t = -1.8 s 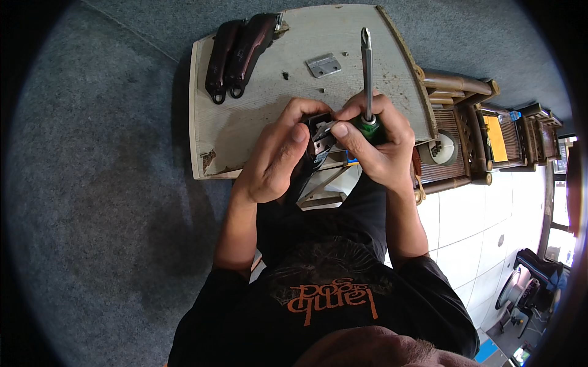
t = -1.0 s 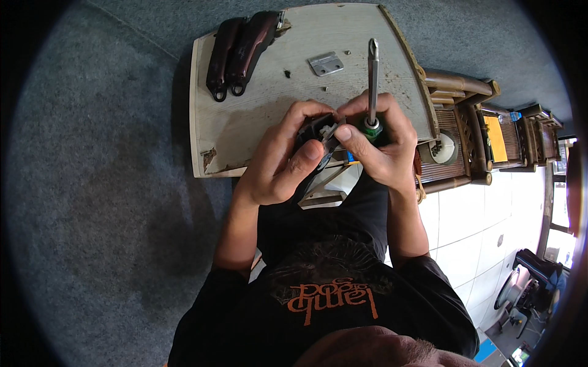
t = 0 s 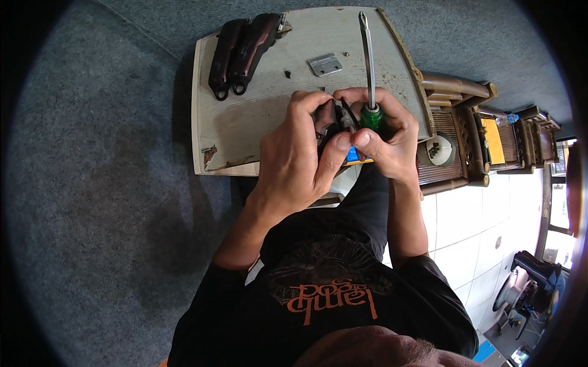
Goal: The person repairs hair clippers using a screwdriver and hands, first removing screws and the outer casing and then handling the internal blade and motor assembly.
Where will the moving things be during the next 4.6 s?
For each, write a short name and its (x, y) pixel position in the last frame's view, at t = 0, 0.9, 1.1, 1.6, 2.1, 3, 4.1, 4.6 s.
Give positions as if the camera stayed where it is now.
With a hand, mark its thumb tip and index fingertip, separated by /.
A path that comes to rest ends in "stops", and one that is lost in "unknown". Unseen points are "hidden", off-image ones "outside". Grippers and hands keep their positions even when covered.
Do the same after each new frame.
black and maroon hair clipper: (324, 133) (319, 133) (318, 133) (311, 134) (321, 138) (324, 141) (315, 138) (310, 156)
green-handled screwdriver: (371, 96) (368, 89) (364, 89) (361, 90) (372, 93) (379, 101) (368, 94) (373, 91)
small silver cutter blade: (349, 115) (343, 103) (343, 106) (336, 103) (347, 112) (349, 119) (341, 116) (331, 119)
left hand: (348, 134)/(326, 95) (347, 138)/(323, 95) (346, 142)/(321, 100) (345, 152)/(309, 94) (355, 175)/(318, 101) (359, 184)/(327, 107) (348, 161)/(326, 107) (312, 124)/(335, 112)
right hand: (344, 131)/(342, 89) (339, 127)/(339, 85) (338, 129)/(337, 88) (324, 124)/(331, 87) (330, 142)/(342, 92) (334, 148)/(350, 102) (329, 137)/(345, 99) (336, 110)/(347, 108)

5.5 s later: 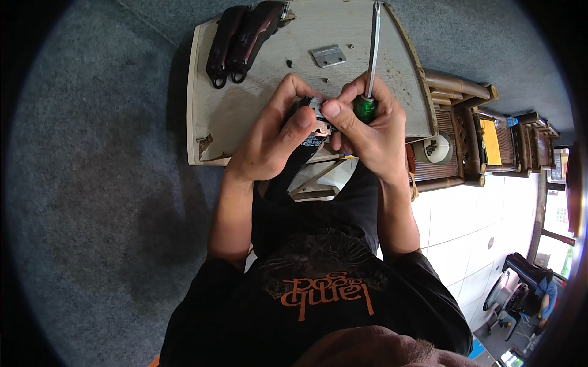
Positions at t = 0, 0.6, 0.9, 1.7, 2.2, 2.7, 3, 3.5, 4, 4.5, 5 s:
black and maroon hair clipper: (300, 151) (295, 154) (297, 155) (311, 153) (312, 161) (301, 135) (289, 137) (275, 130) stops
green-handled screwdriver: (369, 87) (364, 91) (363, 92) (366, 111) (367, 116) (362, 100) (387, 69) (379, 35) (383, 39) stops
small silver cutter blade: (317, 107) (312, 102) (309, 106) (332, 158) (336, 165) (323, 132) (290, 72) (270, 65) stops
left hand: (308, 112)/(317, 106) (303, 98)/(311, 103) (307, 107)/(310, 104) (325, 163)/(318, 128) (333, 170)/(322, 136) (320, 139)/(312, 112) (287, 72)/(297, 81) (265, 69)/(280, 78) (260, 71)/(275, 79) (258, 70)/(271, 80) (260, 71)/(279, 76)
right hand: (323, 106)/(335, 104) (325, 110)/(330, 108) (325, 118)/(331, 112) (338, 157)/(342, 140) (342, 163)/(345, 150) (343, 133)/(342, 83) (386, 66)/(377, 57) (384, 50)/(388, 35) (385, 48)/(388, 33) (343, 55)/(338, 37) (342, 59)/(349, 47)

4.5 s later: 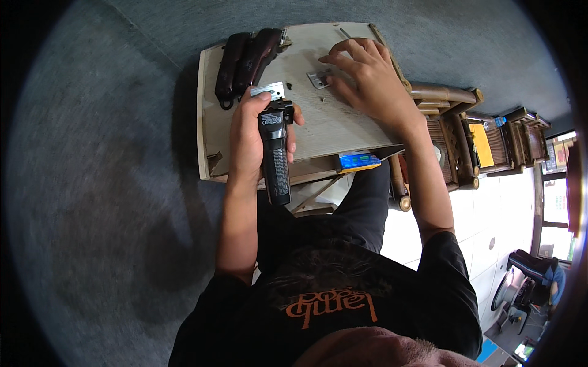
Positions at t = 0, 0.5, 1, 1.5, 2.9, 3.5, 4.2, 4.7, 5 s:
black and maroon hair clipper: (275, 149) (276, 149) (277, 149) (278, 151) (285, 151) (288, 147) (292, 147) stops
large silver blade plate with two holes: (319, 79) (330, 75) hidden hidden (324, 105) (330, 104) (333, 108) (334, 111) hidden
small silver cutter blade: (268, 91) (270, 91) (272, 92) (279, 97) (287, 107) (296, 99) (302, 105) (308, 111) (313, 114)
left hand: (263, 92)/(274, 102) (265, 93)/(280, 97) (266, 95)/(281, 99) (274, 97)/(287, 104) (256, 104)/(287, 104) (276, 96)/(292, 100) (275, 100)/(295, 99) (297, 120)/(295, 98) (309, 127)/(300, 98)
right hand: (336, 77)/(330, 60) (334, 80)/(340, 69) (331, 78)/(352, 96) (303, 89)/(302, 84) (301, 105)/(303, 100) (307, 96)/(308, 92) (309, 102)/(310, 96) (314, 108)/(315, 99) (317, 107)/(317, 97)

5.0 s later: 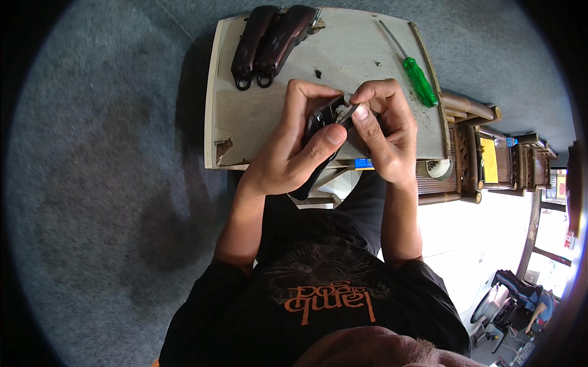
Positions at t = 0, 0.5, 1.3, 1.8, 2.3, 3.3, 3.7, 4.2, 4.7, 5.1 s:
black and maroon hair clipper: (320, 149) (317, 145) (317, 145) (318, 144) (321, 132) (330, 150) (333, 126) stops
small silver cutter blade: (347, 113) (348, 101) (349, 104) (351, 101) (353, 105) (353, 96) (357, 91) (359, 92) stops
left hand: (344, 129)/(334, 92) (348, 123)/(339, 91) (347, 121)/(340, 93) (348, 122)/(338, 90) (347, 128)/(340, 93) (336, 120)/(337, 89) (348, 131)/(337, 87) (346, 134)/(335, 85) (350, 138)/(336, 88) (355, 143)/(337, 90)
right hand: (353, 107)/(353, 94) (344, 101)/(349, 84) (351, 101)/(353, 86) (348, 101)/(350, 85) (354, 101)/(353, 89) (342, 113)/(349, 81) (348, 107)/(350, 77) (351, 107)/(348, 78) (351, 110)/(349, 80) (354, 109)/(352, 83)

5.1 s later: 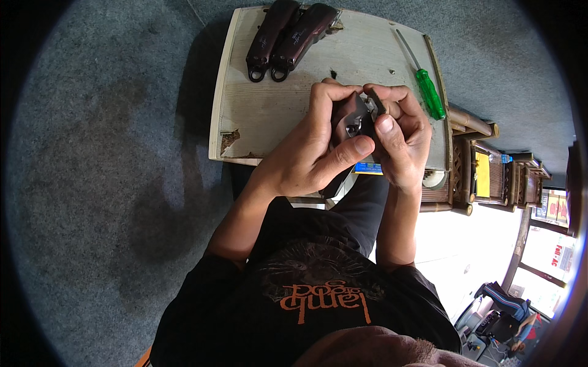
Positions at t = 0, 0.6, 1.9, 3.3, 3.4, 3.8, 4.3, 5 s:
left hand: (371, 148)/(355, 93) (373, 159)/(359, 94) (374, 163)/(361, 92) (372, 149)/(350, 89) (370, 147)/(348, 88) (370, 146)/(349, 88) (371, 149)/(352, 93) (371, 151)/(355, 92)

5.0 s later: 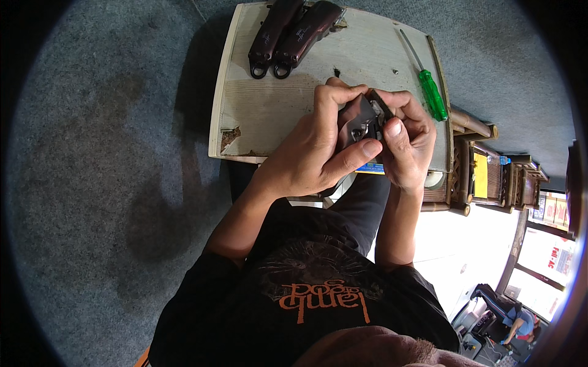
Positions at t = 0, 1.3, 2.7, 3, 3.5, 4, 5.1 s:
black and maroon hair clipper: (355, 131) (353, 148) (319, 149) (306, 144) stops
large silver blade plate with two holes: hidden hidden hidden hidden (405, 116) (411, 92) (380, 80)
small silver cutter blade: (381, 103) (384, 105) (334, 91) (317, 79) (318, 76) (325, 80) (316, 82)
left hand: (375, 151)/(360, 91) (364, 131)/(371, 91) (328, 87)/(351, 98) (303, 75)/(338, 86) (304, 75)/(339, 84) (313, 74)/(347, 87) (305, 77)/(334, 89)
right hand: (380, 121)/(372, 94) (376, 120)/(383, 99) (411, 86)/(378, 88) (384, 84)/(355, 103) (387, 81)/(383, 110) (419, 102)/(404, 67) (381, 95)/(373, 89)

